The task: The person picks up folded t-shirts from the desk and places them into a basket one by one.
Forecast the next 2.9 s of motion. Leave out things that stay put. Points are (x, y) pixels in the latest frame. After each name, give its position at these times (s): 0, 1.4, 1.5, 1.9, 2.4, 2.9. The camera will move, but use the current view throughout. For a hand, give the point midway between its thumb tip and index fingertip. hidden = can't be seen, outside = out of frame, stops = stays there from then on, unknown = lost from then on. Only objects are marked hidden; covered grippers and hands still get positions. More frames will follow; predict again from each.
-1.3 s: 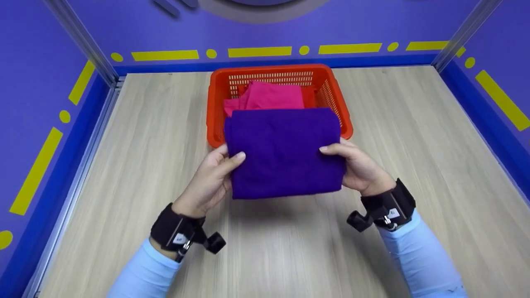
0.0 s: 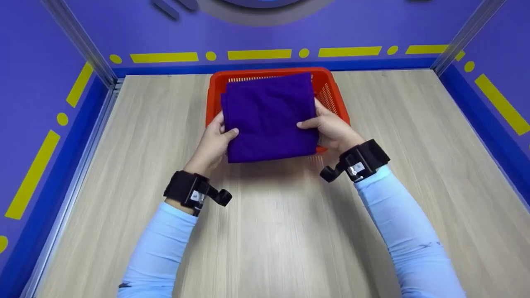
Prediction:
right hand: (302, 111) (297, 105) (298, 106) (299, 104) (291, 118) (296, 117)

